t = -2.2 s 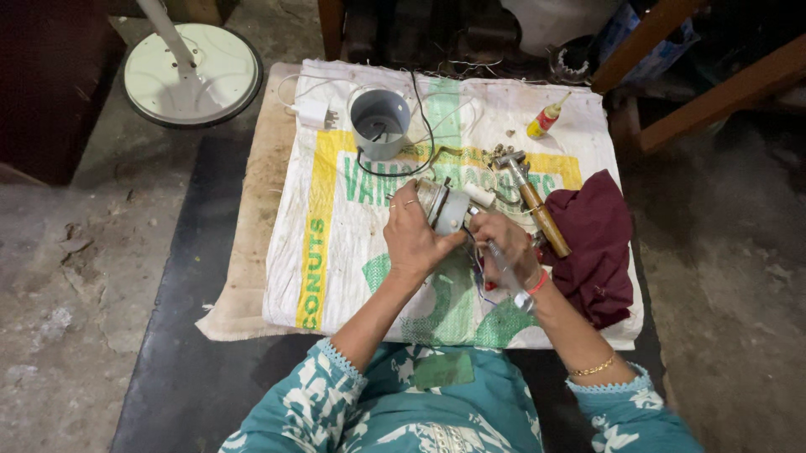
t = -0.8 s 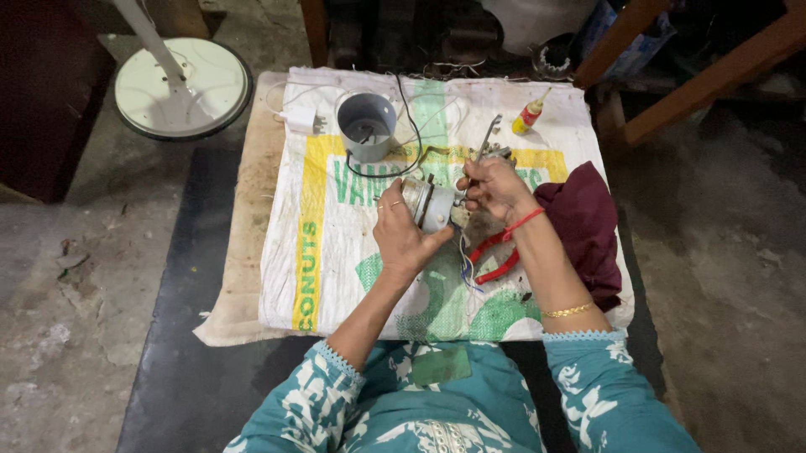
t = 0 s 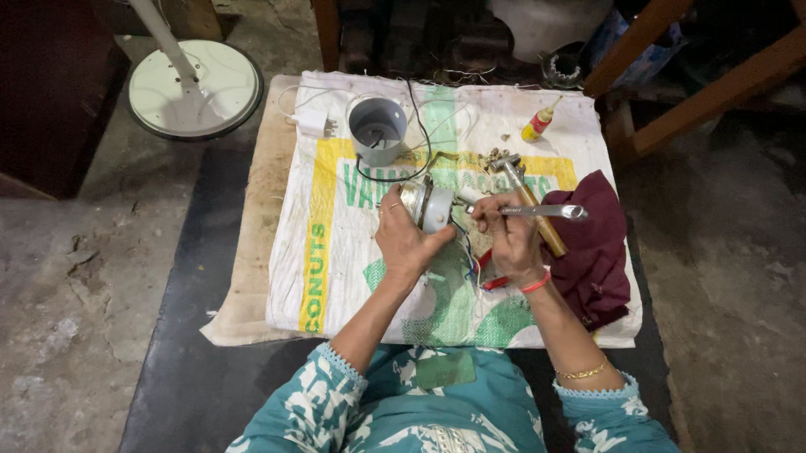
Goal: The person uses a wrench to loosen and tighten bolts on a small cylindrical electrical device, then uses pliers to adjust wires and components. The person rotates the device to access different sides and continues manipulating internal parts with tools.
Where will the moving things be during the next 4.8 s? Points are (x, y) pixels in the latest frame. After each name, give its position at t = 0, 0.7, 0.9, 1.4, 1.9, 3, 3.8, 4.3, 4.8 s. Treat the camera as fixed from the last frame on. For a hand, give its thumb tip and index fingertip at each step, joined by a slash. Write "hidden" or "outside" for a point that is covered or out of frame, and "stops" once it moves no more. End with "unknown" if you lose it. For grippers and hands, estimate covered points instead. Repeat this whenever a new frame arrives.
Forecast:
grey cylindrical electric motor: (427, 205) (430, 206) (433, 207) (430, 208) (431, 209) (437, 221) (428, 214) (435, 212) (438, 213)
long steel ring wrench: (529, 211) (470, 267) (473, 264) (480, 232) (503, 149) (497, 165) (557, 175) (547, 220) (481, 264)
left hand: (451, 228)/(396, 185) (453, 228)/(401, 181) (456, 233)/(404, 183) (454, 231)/(400, 184) (453, 232)/(401, 183) (458, 245)/(408, 193) (455, 235)/(401, 189) (460, 238)/(407, 186) (464, 236)/(404, 185)
right hand: (489, 209)/(487, 211) (456, 243)/(464, 233) (459, 236)/(462, 230) (460, 213)/(460, 210) (470, 174)/(468, 188) (476, 169)/(474, 185) (542, 175)/(526, 189) (503, 217)/(495, 220) (465, 238)/(470, 230)

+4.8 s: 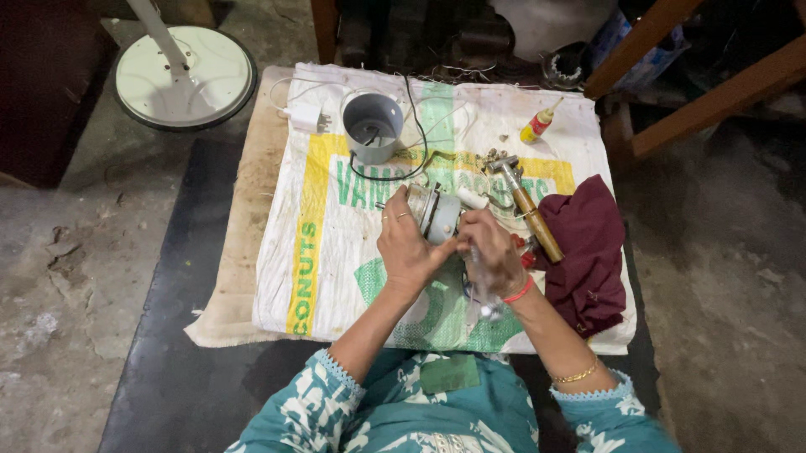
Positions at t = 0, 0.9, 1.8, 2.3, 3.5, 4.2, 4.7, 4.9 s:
grey cylindrical electric motor: (435, 214) (427, 213) (432, 209) (439, 238) (420, 242) stops
long steel ring wrench: (477, 267) (502, 166) (559, 168) (548, 200) stops
left hand: (460, 238)/(401, 186) (454, 236)/(398, 184) (440, 244)/(407, 167) (423, 244)/(509, 178) (438, 271)/(415, 238) (440, 268)/(397, 237) stops
right hand: (461, 240)/(466, 232) (468, 185)/(465, 203) (537, 192)/(545, 207) (461, 266)/(473, 205) (433, 290)/(452, 257) (467, 228)/(476, 250) (472, 224)/(474, 238) (470, 238)/(470, 237)

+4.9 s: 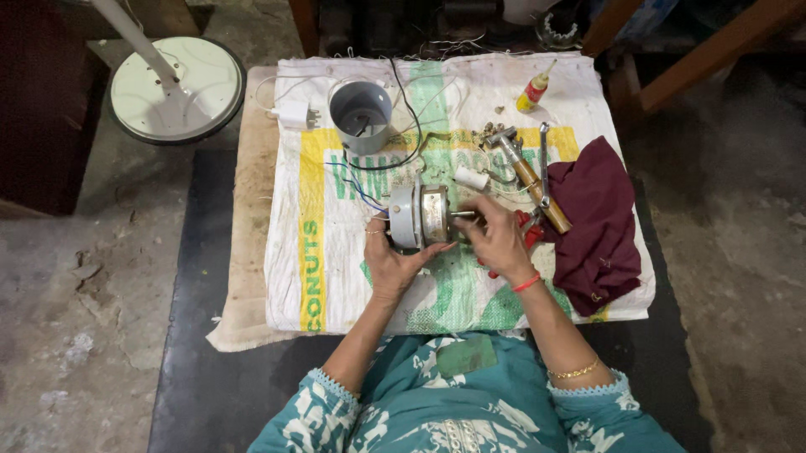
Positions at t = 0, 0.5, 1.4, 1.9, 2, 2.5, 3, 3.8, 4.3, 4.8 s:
right hand: (468, 213)/(469, 212) (466, 216)/(467, 213) (478, 203)/(480, 234) (477, 204)/(481, 234) (478, 204)/(480, 232) (482, 204)/(481, 236) (471, 202)/(474, 223) (479, 201)/(473, 224) (471, 204)/(470, 223) (465, 207)/(465, 216)

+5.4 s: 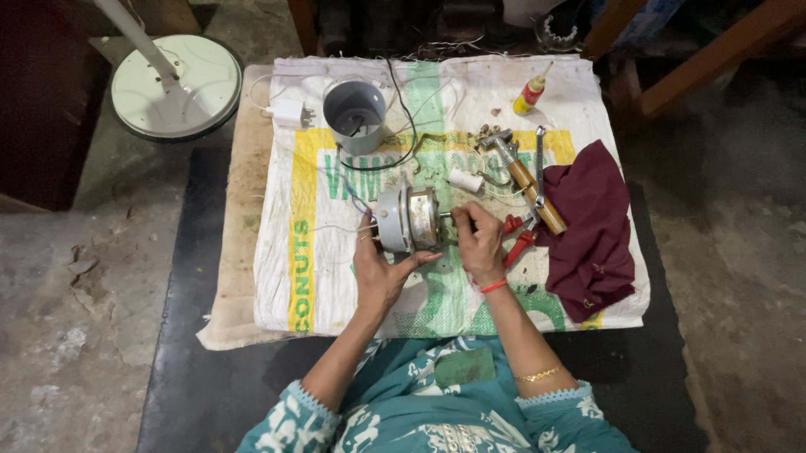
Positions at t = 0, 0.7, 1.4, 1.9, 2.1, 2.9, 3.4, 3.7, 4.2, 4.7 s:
grey cylindrical electric motor: (407, 219) (408, 222) (420, 222) (410, 217) (413, 210) (421, 185) (443, 196) (442, 195) (448, 191) (455, 195)
wooden-handled hammer: (523, 180) (523, 180) (523, 180) (522, 174) (524, 167) (538, 188) (547, 203) (550, 202) (578, 191) (556, 194)
left hand: (434, 253)/(374, 210) (406, 301)/(357, 243) (402, 214)/(445, 205) (391, 230)/(397, 193) (389, 214)/(399, 192) (400, 191)/(412, 189) (427, 203)/(437, 201) (427, 201)/(437, 201) (430, 198)/(440, 197) (440, 205)/(447, 199)
right hand: (457, 207)/(460, 219) (462, 202)/(461, 225) (481, 197)/(468, 210) (514, 160)/(518, 147) (511, 160)/(519, 158) (504, 178)/(504, 145) (512, 191)/(503, 161) (517, 192)/(505, 164) (545, 171)/(540, 149) (523, 180)/(515, 151)

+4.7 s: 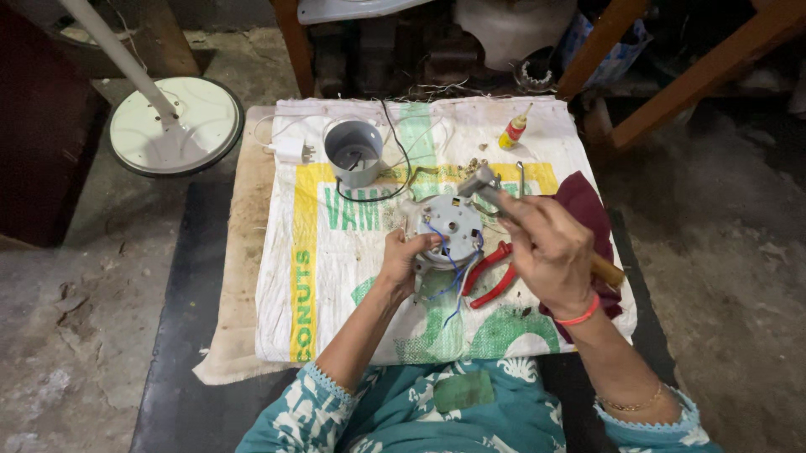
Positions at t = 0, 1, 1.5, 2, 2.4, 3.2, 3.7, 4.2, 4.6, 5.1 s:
grey cylindrical electric motor: (447, 232) (453, 239) (447, 226) (446, 227) (445, 225) (448, 233) (446, 228) (446, 225) (447, 223) (441, 213)
wooden-handled hammer: (542, 229) (531, 226) (574, 272) (563, 280) (537, 301) (525, 258) (558, 277) (584, 278) (574, 288) (521, 284)
left hand: (433, 241)/(439, 235) (440, 242)/(442, 234) (430, 232)/(441, 232) (428, 231)/(441, 231) (429, 229)/(438, 229) (430, 232)/(444, 231) (428, 230)/(438, 225) (427, 229)/(438, 225) (424, 226)/(436, 224) (431, 223)/(440, 217)
right hand: (511, 217)/(503, 192) (498, 209)/(491, 191) (539, 256)/(546, 231) (531, 267)/(535, 244) (501, 291)/(503, 268) (490, 249)/(498, 223) (521, 267)/(522, 244) (551, 262)/(556, 248) (545, 272)/(556, 256) (501, 277)/(512, 255)

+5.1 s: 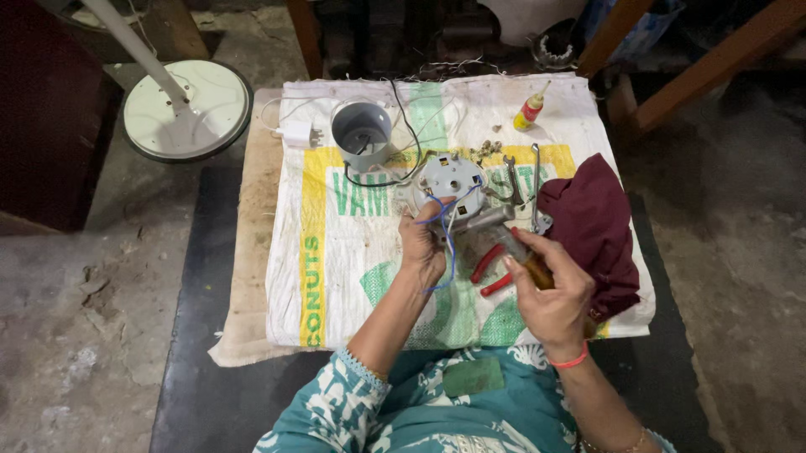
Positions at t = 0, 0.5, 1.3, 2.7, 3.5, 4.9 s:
grey cylindrical electric motor: (450, 193) (447, 191) (455, 213) (450, 196) stops
wooden-handled hammer: (531, 266) (525, 276) (495, 196) (584, 250) (518, 260) (574, 257)
left hand: (440, 203)/(449, 197) (431, 200)/(440, 192) (443, 210)/(443, 200) (446, 200)/(448, 187) (445, 201)/(430, 188) (438, 205)/(448, 193)
right hand: (510, 259)/(523, 235) (486, 263)/(493, 237) (460, 210)/(451, 182) (552, 231)/(565, 219) (486, 245)/(486, 228) (547, 237)/(564, 224)

